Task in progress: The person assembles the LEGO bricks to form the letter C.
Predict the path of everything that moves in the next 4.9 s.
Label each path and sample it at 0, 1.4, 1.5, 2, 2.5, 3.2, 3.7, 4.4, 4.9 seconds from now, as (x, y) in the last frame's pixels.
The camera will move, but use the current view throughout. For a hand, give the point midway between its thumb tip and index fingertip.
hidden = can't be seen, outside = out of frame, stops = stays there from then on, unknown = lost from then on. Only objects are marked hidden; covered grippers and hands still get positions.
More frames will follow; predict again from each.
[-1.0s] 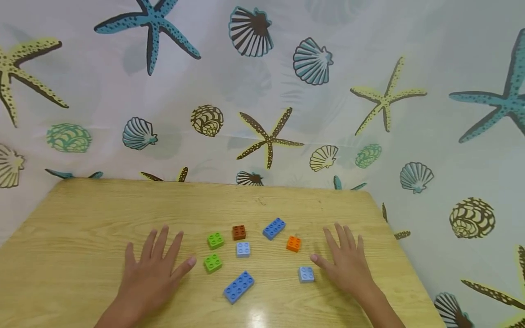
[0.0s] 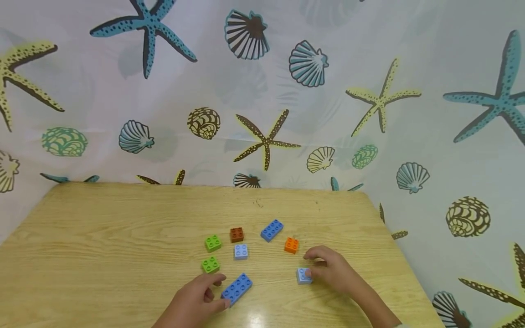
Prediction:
long blue 2x5 LEGO brick: (237, 289) (239, 291) (241, 291) (246, 291) (253, 288) (257, 283) stops
light blue square LEGO brick: (304, 275) (304, 275) (303, 275) (296, 277) (284, 281) (276, 279) (273, 279) stops
left hand: (220, 278) (225, 282) (226, 282) (230, 279) (235, 275) (239, 271) (239, 271) (239, 270) (223, 257)
right hand: (286, 255) (286, 264) (286, 264) (279, 265) (269, 267) (261, 267) (258, 269) (256, 266) (256, 265)

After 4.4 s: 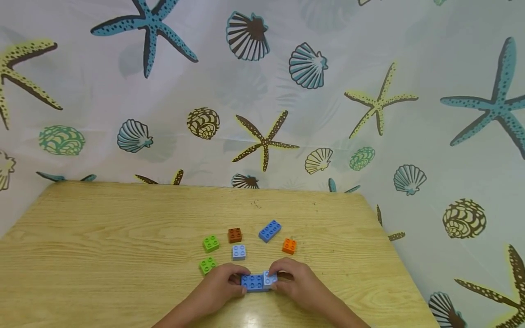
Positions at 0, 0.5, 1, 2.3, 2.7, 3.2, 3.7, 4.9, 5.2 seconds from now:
lime green square LEGO brick: (208, 265) (208, 265) (208, 264) (240, 280) (241, 279) (242, 280) (242, 285) stops
left hand: (237, 271) (221, 257) (205, 253) (233, 268) (235, 268) (235, 269) (231, 258) (204, 233) (205, 234)

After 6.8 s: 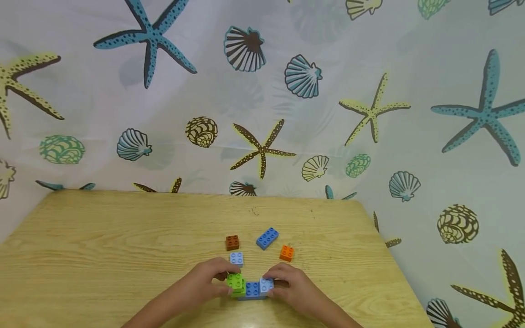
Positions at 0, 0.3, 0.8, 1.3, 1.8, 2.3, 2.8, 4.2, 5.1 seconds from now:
light blue square LEGO brick: (236, 260) (236, 260) (236, 260) (236, 260) (236, 260) (237, 259) (236, 260) (239, 272) (240, 278)
left hand: (227, 270) (230, 270) (232, 271) (232, 269) (226, 246) (228, 247) (228, 249) (231, 259) (233, 265)

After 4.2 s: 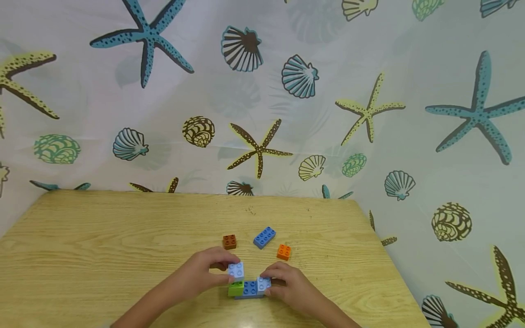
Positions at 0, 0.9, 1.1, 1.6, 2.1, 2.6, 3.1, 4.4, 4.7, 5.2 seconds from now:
brown square LEGO brick: (230, 241) (230, 241) (230, 241) (230, 241) (230, 241) (230, 241) (230, 241) (229, 241) (230, 243) (233, 256)
left hand: (229, 259) (231, 264) (232, 264) (229, 258) (221, 244) (218, 231) (219, 229) (218, 231) (220, 232) (223, 243)

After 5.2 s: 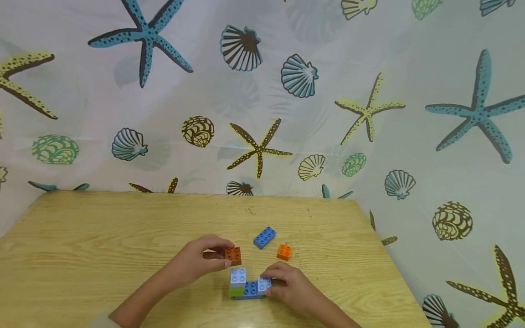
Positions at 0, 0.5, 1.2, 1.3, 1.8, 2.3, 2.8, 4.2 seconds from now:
brown square LEGO brick: (233, 256) (234, 269) (238, 272) stops
left hand: (223, 243) (226, 255) (231, 259) stops
right hand: (248, 272) (248, 272) (248, 271) (248, 272) (249, 263) (236, 258) (231, 260) (230, 264)

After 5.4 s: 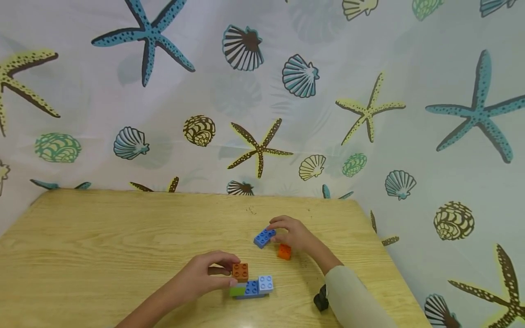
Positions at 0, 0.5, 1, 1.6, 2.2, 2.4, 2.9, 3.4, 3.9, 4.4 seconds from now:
blue 2x4 LEGO brick: (264, 238) (264, 238) (264, 238) (264, 239) (264, 244) (262, 250) (260, 264) (258, 266) stops
right hand: (255, 227) (253, 229) (254, 230) (253, 229) (253, 235) (252, 240) (249, 255) (247, 258) stops

